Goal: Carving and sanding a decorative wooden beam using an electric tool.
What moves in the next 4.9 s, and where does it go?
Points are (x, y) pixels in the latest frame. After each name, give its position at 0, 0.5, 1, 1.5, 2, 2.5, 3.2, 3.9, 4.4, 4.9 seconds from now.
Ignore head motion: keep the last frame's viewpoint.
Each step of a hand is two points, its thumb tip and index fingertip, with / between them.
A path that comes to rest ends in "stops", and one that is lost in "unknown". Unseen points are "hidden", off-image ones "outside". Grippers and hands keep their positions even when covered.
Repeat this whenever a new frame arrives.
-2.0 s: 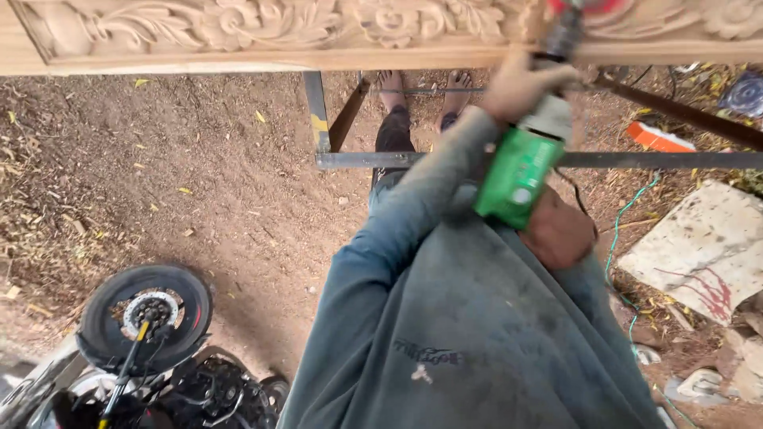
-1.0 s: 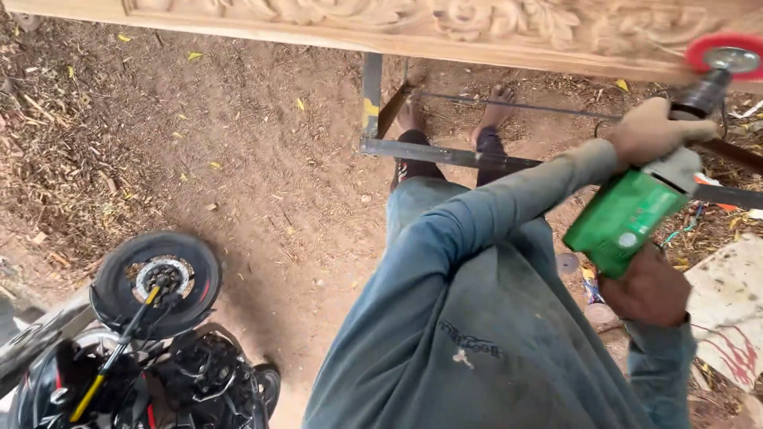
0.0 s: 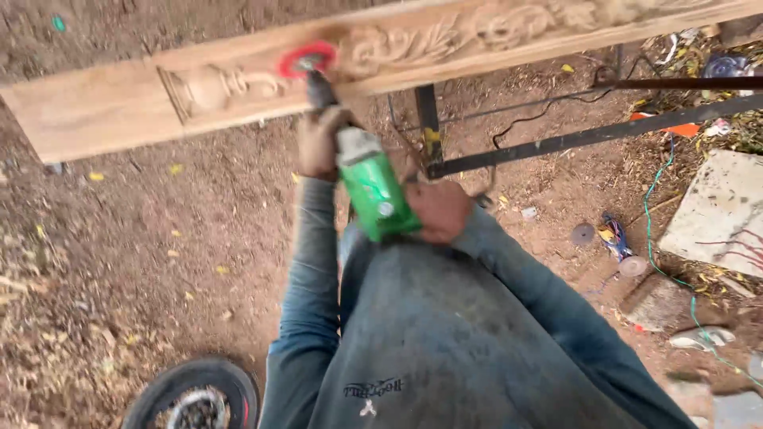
green electric drill with red brush wheel: (360, 161) (510, 131) (305, 169) (300, 181) (464, 179) (258, 200) (481, 158) (295, 167) (250, 186) (382, 160)
left hand: (345, 107)/(351, 114) (522, 69)/(506, 78) (276, 116)/(281, 117) (273, 133)/(282, 136) (464, 117)/(457, 123) (243, 147)/(251, 144) (492, 103)/(477, 105) (278, 112)/(281, 113) (224, 135)/(220, 125) (391, 101)/(387, 97)
right hand: (417, 229)/(410, 197) (505, 210)/(509, 181) (369, 227)/(358, 190) (369, 233)/(351, 203) (470, 251)/(471, 221) (336, 262)/(325, 238) (479, 233)/(481, 207) (353, 235)/(348, 204) (309, 225)/(302, 203) (392, 237)/(404, 199)

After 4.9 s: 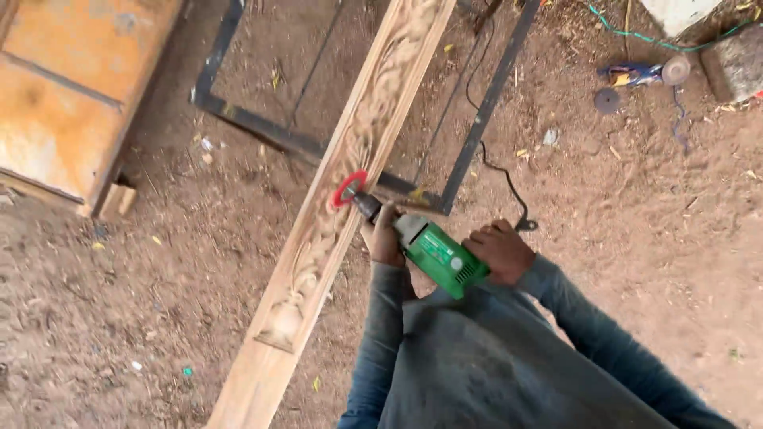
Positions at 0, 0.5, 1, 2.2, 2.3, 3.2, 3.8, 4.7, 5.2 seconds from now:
green electric drill with red brush wheel: (422, 238) (452, 198) (504, 38) outside outside outside outside outside outside
left hand: (388, 204)/(383, 204) (416, 168)/(412, 170) (470, 5)/(462, 15) outside outside outside outside outside outside
right hand: (484, 273)/(462, 243) (519, 222)/(495, 202) (576, 66)/(557, 46) outside outside outside outside outside outside

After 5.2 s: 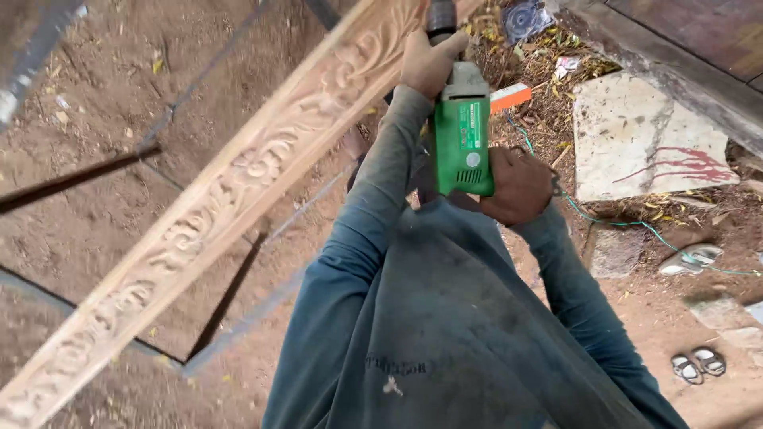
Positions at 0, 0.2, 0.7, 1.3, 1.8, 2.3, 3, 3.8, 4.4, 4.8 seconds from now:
green electric drill with red brush wheel: (461, 107) (443, 103) (473, 115) outside outside outside (431, 173) (419, 281) (368, 312) (367, 329)
left hand: (463, 40)/(453, 44) (456, 39)/(449, 42) (480, 41)/(473, 47) outside outside unknown
right hand: (473, 188)/(487, 164) (443, 181)/(461, 164) (498, 197)/(507, 167) (627, 90)/(633, 53) (674, 50)/(684, 19) outside (500, 219)/(475, 186) (460, 294)/(436, 276) (437, 305)/(411, 292) (422, 320)/(403, 316)

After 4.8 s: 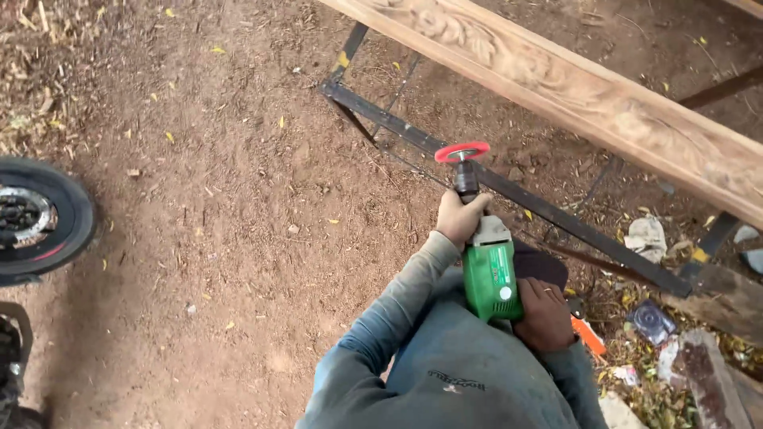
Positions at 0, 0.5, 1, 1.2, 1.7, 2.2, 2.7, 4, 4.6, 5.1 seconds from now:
green electric drill with red brush wheel: (488, 250) (481, 259) (499, 256) (501, 257) (460, 237) (437, 210) (534, 147) (426, 61) (387, 68) (339, 36)
left hand: (489, 196)/(484, 202) (480, 206)/(473, 205) (511, 210)/(503, 211) (526, 209)/(516, 211) (456, 191)/(449, 197) (425, 162)/(420, 164) (551, 102)/(541, 104) (446, 20)/(441, 21) (424, 29)/(420, 37) (372, 1)/(371, 9)
right hand: (513, 308)/(515, 285) (513, 324)/(512, 290) (510, 325)/(519, 291) (506, 329)/(514, 296) (497, 302)/(492, 269) (480, 260)/(475, 233) (533, 211)/(545, 191) (432, 139)/(445, 109) (360, 118)/(380, 96) (304, 77)/(328, 64)

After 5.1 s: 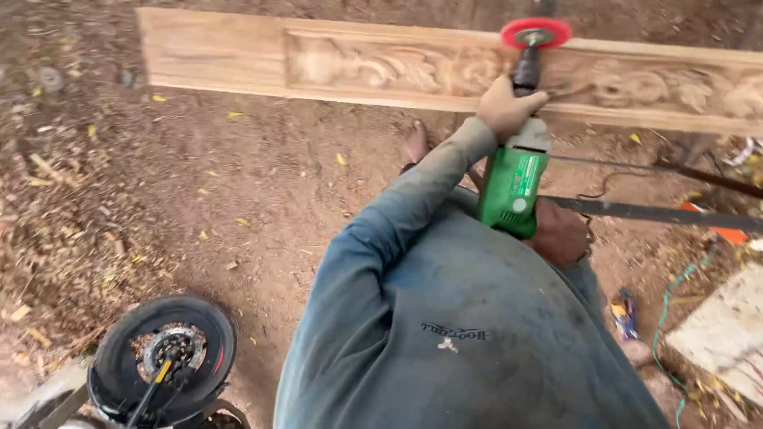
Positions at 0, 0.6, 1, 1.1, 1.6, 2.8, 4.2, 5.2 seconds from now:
green electric drill with red brush wheel: (520, 157) (358, 133) (374, 151) (371, 143) (411, 80) (412, 73) (405, 79) (429, 137)
left hand: (545, 97)/(524, 93) (347, 72)/(346, 74) (347, 96)/(347, 98) (344, 91)/(347, 94) (364, 35)/(372, 39) (358, 41)/(361, 46) (354, 47)/(365, 52) (412, 69)/(410, 76)
right hand: (512, 229)/(538, 207) (413, 192)/(407, 166) (437, 191)/(420, 167) (442, 187)/(423, 159) (472, 105)/(460, 91) (471, 77)/(451, 68) (468, 87)/(448, 73) (460, 198)/(445, 172)

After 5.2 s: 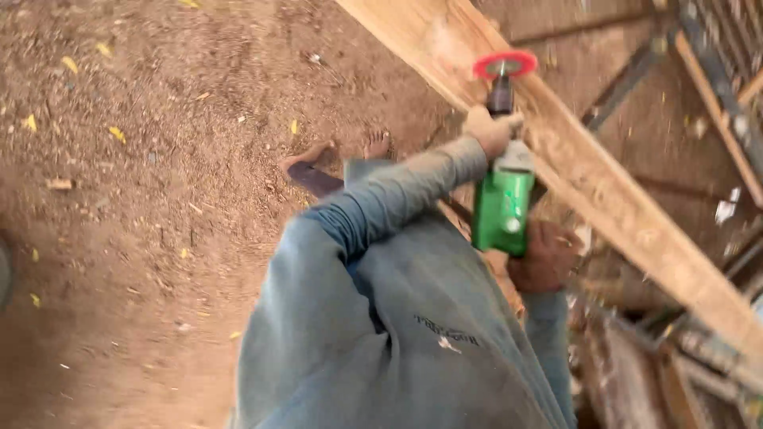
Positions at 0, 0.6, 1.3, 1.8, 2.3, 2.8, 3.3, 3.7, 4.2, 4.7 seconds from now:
green electric drill with red brush wheel: (507, 179) (395, 130) (425, 105) (449, 124) (357, 59) outside (395, 146) (420, 169) (381, 167) (363, 80)
left hand: (516, 114)/(502, 116) (433, 80)/(424, 83) (458, 51)/(442, 63) (466, 67)/(456, 78) (408, 14)/(394, 15) outside (443, 114)/(435, 107) (465, 151)/(457, 137) (426, 134)/(409, 123) (408, 36)/(394, 38)
right hand: (520, 245)/(523, 218) (383, 218)/(401, 192) (426, 179)/(436, 151) (458, 199)/(466, 164) (331, 125)/(357, 104) (270, 119)/(275, 82) (360, 215)/(380, 193) (374, 228)/(397, 214) (350, 237)/(372, 218) (340, 169)/(357, 143)

